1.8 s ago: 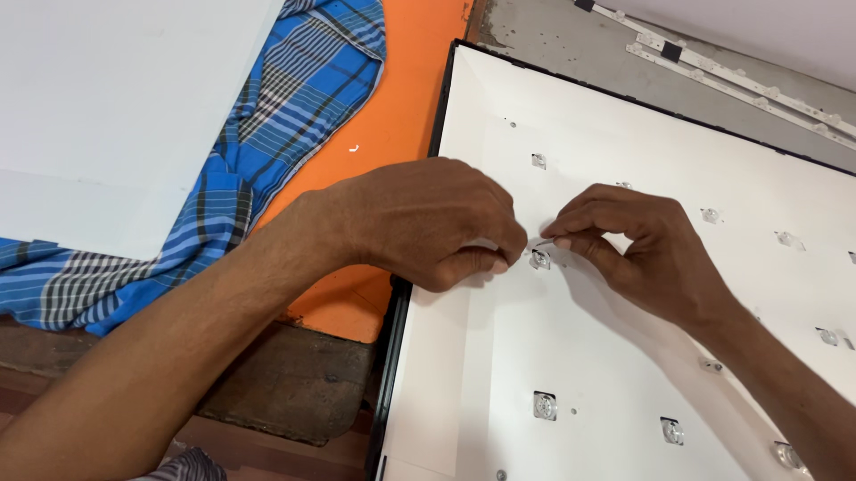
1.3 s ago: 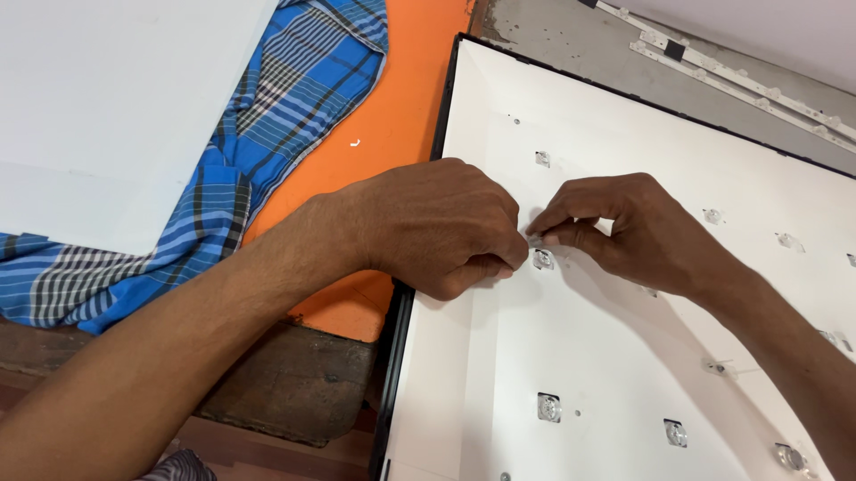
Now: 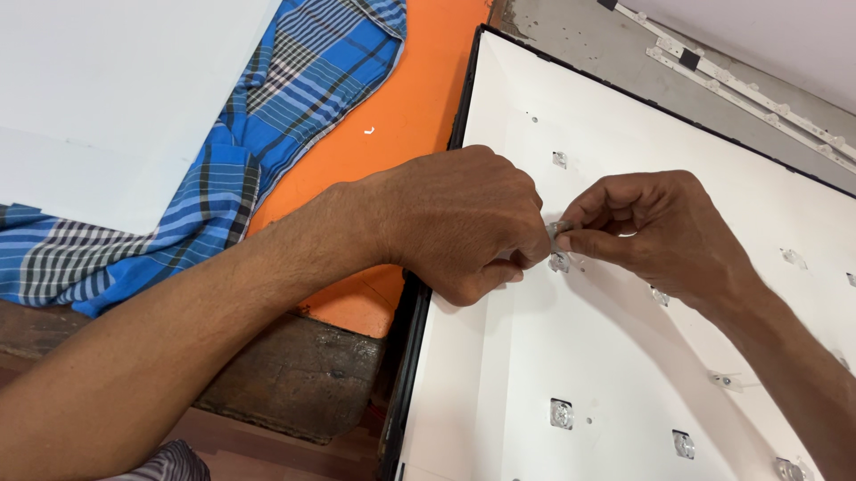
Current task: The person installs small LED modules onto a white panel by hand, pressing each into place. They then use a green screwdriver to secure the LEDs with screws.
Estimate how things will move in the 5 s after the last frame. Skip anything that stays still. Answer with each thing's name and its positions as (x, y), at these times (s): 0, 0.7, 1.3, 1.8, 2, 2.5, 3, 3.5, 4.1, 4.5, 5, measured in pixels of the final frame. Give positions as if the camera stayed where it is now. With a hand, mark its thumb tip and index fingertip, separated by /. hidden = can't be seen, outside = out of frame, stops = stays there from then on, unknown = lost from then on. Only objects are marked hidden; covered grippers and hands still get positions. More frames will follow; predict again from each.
small metal razor blade: (555, 231) (556, 239) (558, 235) (556, 232) (555, 236) (581, 219) (564, 248) (560, 249) (561, 250) (556, 260) (555, 259)
left hand: (507, 270)/(505, 268) (500, 266)/(495, 271) (499, 267)/(496, 271) (499, 263)/(497, 270) (498, 264)/(493, 270) (516, 262)/(530, 260) (526, 240)/(553, 213) (527, 245)/(550, 222) (498, 251)/(504, 254) (496, 251)/(511, 257) (488, 237)/(500, 249)
right hand: (568, 243)/(567, 233) (567, 242)/(564, 233) (565, 240)/(565, 233) (568, 239)/(567, 230) (562, 236)/(559, 229) (584, 224)/(583, 214) (585, 250)/(572, 243) (580, 245)/(560, 244) (568, 251)/(568, 252) (557, 254)/(542, 258) (551, 251)/(531, 254)

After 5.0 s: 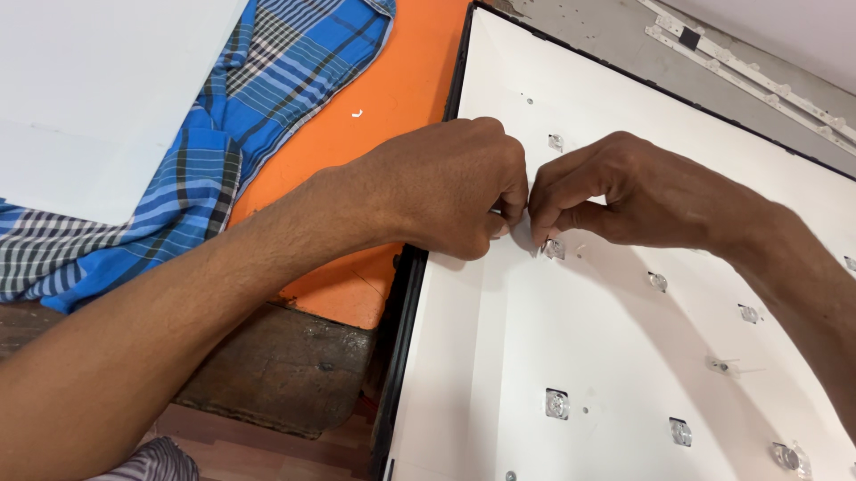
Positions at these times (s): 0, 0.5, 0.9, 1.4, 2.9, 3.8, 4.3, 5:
right hand: (542, 234)/(521, 237) (542, 226)/(518, 239) (548, 225)/(516, 243) (541, 231)/(512, 241) (574, 220)/(527, 242) (546, 236)/(524, 253) (538, 235)/(520, 260) (528, 245)/(514, 257)

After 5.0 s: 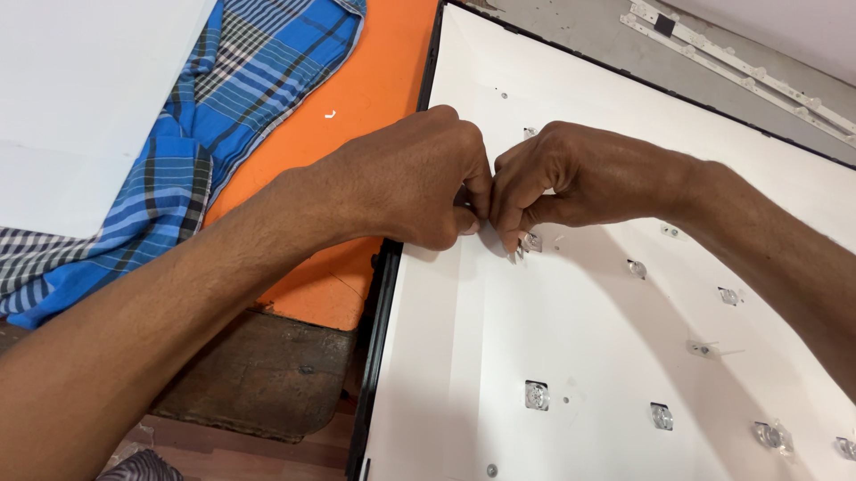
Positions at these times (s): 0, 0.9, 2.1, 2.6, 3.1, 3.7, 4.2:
small metal razor blade: hidden hidden hidden hidden hidden (588, 296) (591, 266)
left hand: (457, 217)/(475, 214) (454, 212)/(470, 216) (454, 215)/(472, 216) (448, 212)/(470, 216) (437, 215)/(503, 246) (452, 219)/(515, 255) (432, 217)/(427, 232)
right hand: (508, 235)/(495, 248) (511, 233)/(500, 243) (511, 232)/(507, 241) (514, 233)/(506, 237) (616, 242)/(603, 254) (581, 285)/(581, 295) (609, 268)/(593, 258)

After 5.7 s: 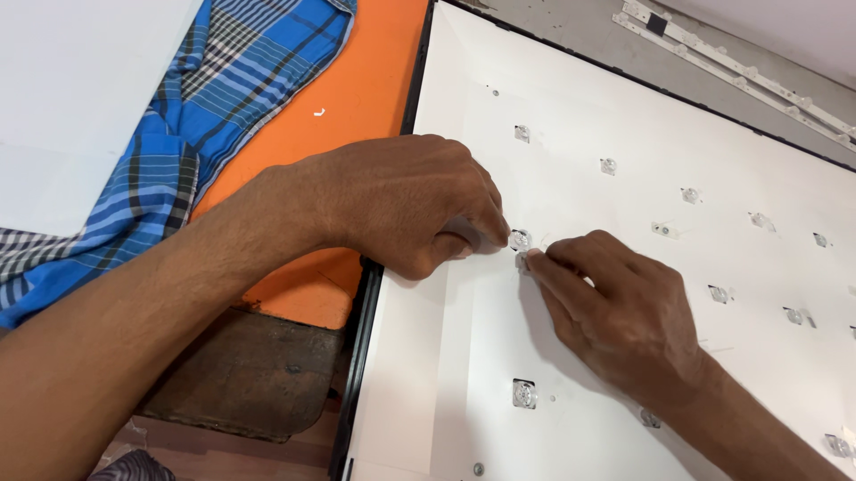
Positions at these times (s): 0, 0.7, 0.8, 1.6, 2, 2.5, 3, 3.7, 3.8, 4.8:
small metal razor blade: (526, 261) (526, 258) (522, 260) (525, 262) (523, 260) (522, 265) (522, 262) (519, 262) (518, 260) (743, 308)
left hand: (443, 245)/(444, 255) (427, 239)/(420, 244) (449, 249)/(468, 254) (446, 251)/(465, 256) (442, 248)/(447, 254) (446, 251)/(466, 255) (463, 256)/(486, 254) (445, 252)/(461, 253) (432, 248)/(441, 251) (470, 210)/(581, 167)
right hand: (539, 273)/(537, 263) (541, 269)/(537, 264) (533, 269)/(534, 264) (541, 280)/(543, 268) (532, 273)/(533, 266) (540, 282)/(540, 271) (539, 281)/(538, 266) (537, 280)/(536, 265) (538, 279)/(535, 263) (725, 324)/(707, 331)

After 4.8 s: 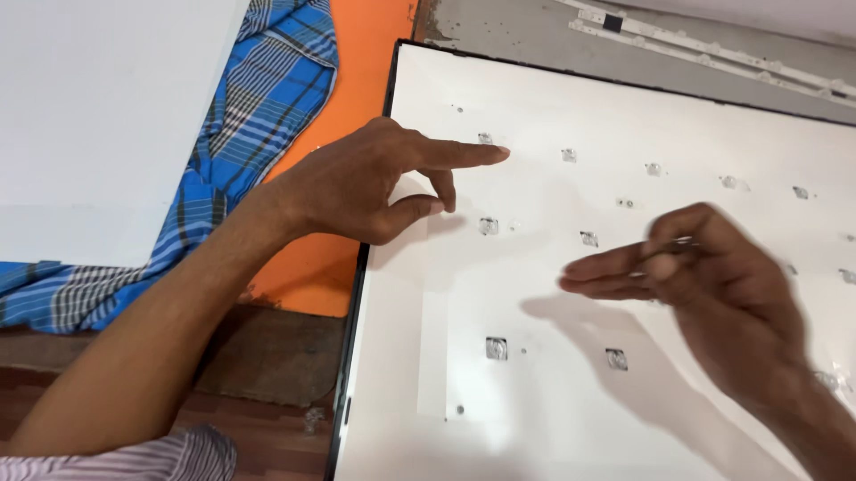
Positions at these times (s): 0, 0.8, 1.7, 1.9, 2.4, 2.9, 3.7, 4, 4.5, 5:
small metal razor blade: (673, 249) hidden hidden hidden (624, 380) (501, 280) (490, 301) stops
left hand: (432, 204)/(505, 152) (464, 238)/(532, 195) (476, 270)/(503, 239) (447, 262)/(468, 255) (455, 398)/(461, 347) (436, 423)/(459, 348) (408, 450)/(383, 381) (382, 473)/(367, 377) (352, 448)/(389, 368) (362, 438)/(390, 366)
right hand: (662, 265)/(645, 273) (713, 457)/(690, 447) outside (703, 478)/(675, 475) (635, 387)/(625, 374) (515, 278)/(507, 275) (495, 292)/(491, 293) stops

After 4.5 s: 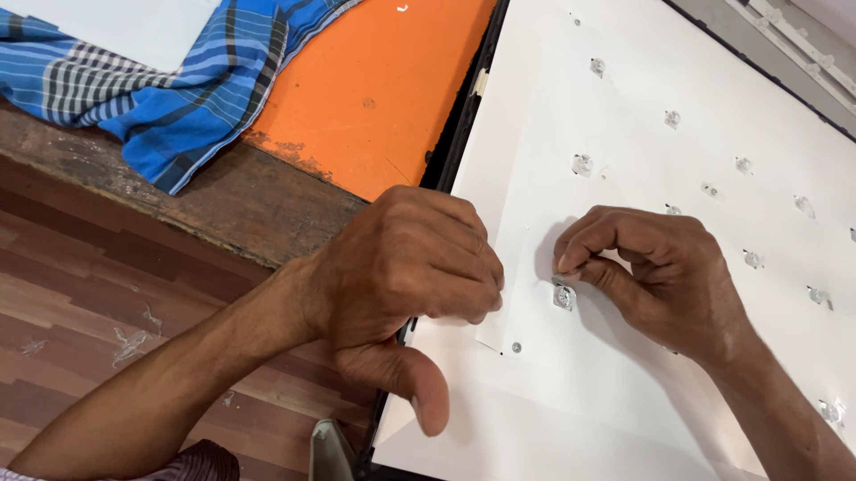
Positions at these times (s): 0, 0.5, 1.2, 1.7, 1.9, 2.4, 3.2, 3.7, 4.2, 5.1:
small metal razor blade: (563, 277) (563, 280) (568, 284) (568, 286) (568, 286) (564, 285) (611, 291) (578, 285) (569, 284) (556, 293)
left hand: (423, 435)/(448, 323) (437, 425)/(450, 322) (455, 419)/(451, 332) (458, 427)/(432, 337) (458, 427)/(425, 334) (461, 419)/(432, 333) (540, 331)/(549, 292) outside/(530, 354) outside/(564, 361) outside/(557, 359)
right hand: (572, 263)/(571, 266) (571, 266)/(571, 270) (586, 282)/(585, 263) (587, 279)/(589, 271) (587, 277)/(590, 273) (580, 276)/(582, 270) (641, 305)/(632, 283) (583, 285)/(571, 283) (584, 281)/(568, 281) (584, 292)/(551, 280)

